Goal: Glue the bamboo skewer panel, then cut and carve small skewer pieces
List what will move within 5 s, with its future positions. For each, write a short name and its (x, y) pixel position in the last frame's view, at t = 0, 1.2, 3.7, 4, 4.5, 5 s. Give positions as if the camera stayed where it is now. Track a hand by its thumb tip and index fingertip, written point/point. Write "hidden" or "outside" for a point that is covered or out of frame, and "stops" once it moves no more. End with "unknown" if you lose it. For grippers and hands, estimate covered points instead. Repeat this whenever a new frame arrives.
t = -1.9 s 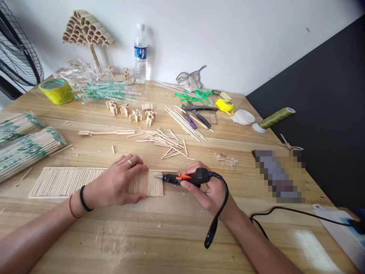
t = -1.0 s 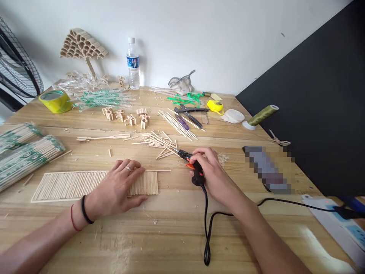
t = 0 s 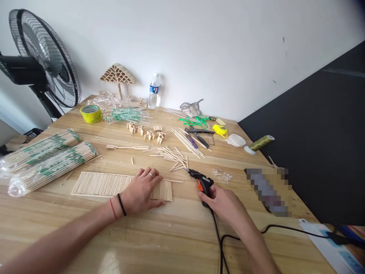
black hot glue gun: (202, 181) (242, 174) (236, 134) (238, 133) (238, 136) (238, 136)
left hand: (165, 203)/(164, 182) (165, 201)/(161, 183) (158, 206)/(162, 188) (160, 205)/(162, 187) (163, 212)/(161, 186) (156, 204)/(160, 187)
right hand: (200, 191)/(210, 198) (240, 196)/(240, 185) (239, 132)/(241, 134) (234, 138)/(229, 139) (171, 208)/(173, 173) (172, 208)/(166, 179)

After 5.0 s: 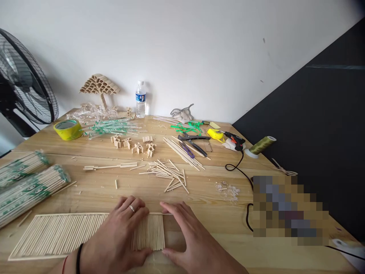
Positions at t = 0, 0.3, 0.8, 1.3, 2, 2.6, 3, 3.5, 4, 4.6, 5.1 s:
bamboo skewer panel: (92, 235) (92, 235) (92, 235) (92, 235) (92, 235) (92, 235) (92, 235) (96, 234) (101, 231) (78, 206) (91, 244)
left hand: (147, 248)/(152, 220) (150, 245)/(154, 218) (151, 244)/(153, 217) (153, 242)/(153, 217) (153, 243)/(153, 218) (152, 246)/(152, 219) (152, 246)/(152, 220) (150, 256)/(151, 215) (84, 247)/(100, 210) (63, 224)/(71, 194) (77, 263)/(96, 223)
right hand: (169, 251)/(159, 206) (168, 249)/(160, 212) (164, 246)/(159, 210) (164, 242)/(162, 208) (163, 240)/(162, 209) (166, 240)/(162, 210) (166, 241)/(161, 210) (176, 214)/(168, 215) (177, 205)/(170, 212) (207, 220)/(205, 211) (175, 188)/(181, 178)

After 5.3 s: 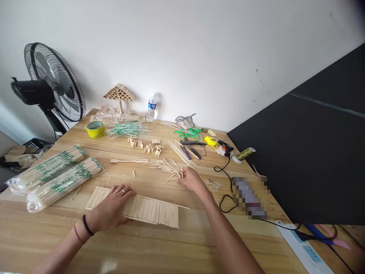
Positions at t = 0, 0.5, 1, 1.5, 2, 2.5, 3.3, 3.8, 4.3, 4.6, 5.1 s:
bunch of short skewer pieces: (171, 167) (171, 167) (171, 167) (171, 167) (171, 167) (171, 167) (164, 165) (165, 164) (168, 162) (168, 156) (127, 159)
left hand: (127, 219)/(136, 197) (151, 192)/(153, 185) (148, 180)/(156, 179) (145, 182)/(148, 177) (145, 186)/(147, 181) (143, 177)/(141, 178) (136, 171)/(138, 172) (130, 167)/(132, 170) (124, 165)/(124, 167) (126, 166)/(126, 167) (125, 163)/(133, 161)
right hand: (178, 179)/(181, 175) (180, 179)/(181, 182) (149, 184)/(150, 185) (147, 178)/(147, 180) (146, 186)/(148, 185) (142, 183)/(142, 182) (166, 174)/(164, 162) (168, 169)/(166, 167) (168, 165)/(165, 164) (166, 158)/(163, 157) (121, 160)/(122, 164)

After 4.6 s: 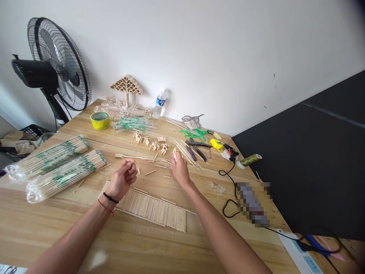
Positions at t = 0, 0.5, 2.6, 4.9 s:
yellow tape roll: (100, 120) (100, 120) (100, 120) (118, 129)
bunch of short skewer pieces: (175, 155) (135, 155) (136, 164) hidden
pile of green-printed plastic wrappers: (132, 123) (132, 123) (132, 123) (139, 121)
left hand: (134, 162)/(133, 163) (132, 158)/(140, 157) (137, 162)/(138, 168) (120, 124)/(114, 129)
right hand: (172, 157)/(169, 155) (129, 155)/(130, 160) (138, 159)/(134, 163) unknown

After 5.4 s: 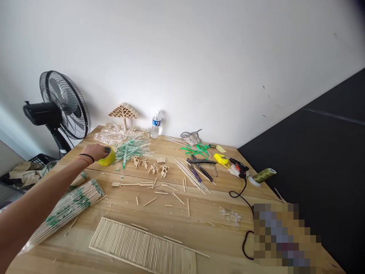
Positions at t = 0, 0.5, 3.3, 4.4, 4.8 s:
yellow tape roll: (106, 156) (100, 156) (98, 161) (99, 159) (99, 159)
left hand: (110, 151)/(104, 152) (100, 154)/(95, 158) (97, 147)/(98, 152) (131, 192)/(126, 196) (139, 201)/(140, 201)

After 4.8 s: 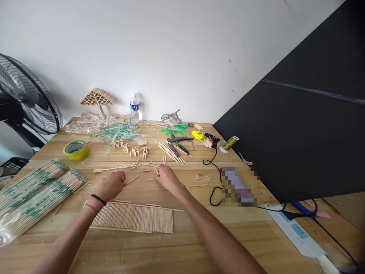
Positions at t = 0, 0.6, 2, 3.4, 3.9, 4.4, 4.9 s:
small handful of short skewer pieces: (156, 170) (159, 170) (169, 166) hidden (186, 173) (185, 171) (177, 171)
left hand: (123, 182)/(123, 183) (159, 171)/(158, 173) (136, 168)/(134, 171) (166, 161)/(162, 157) (165, 166)/(162, 161) (167, 156)/(165, 156) (156, 154)/(156, 156)
right hand: (158, 178)/(156, 174) (158, 164)/(158, 171) (167, 155)/(167, 161) (176, 179)/(184, 173) (180, 178)/(187, 180) (178, 162)/(182, 169) (173, 151)/(175, 160)

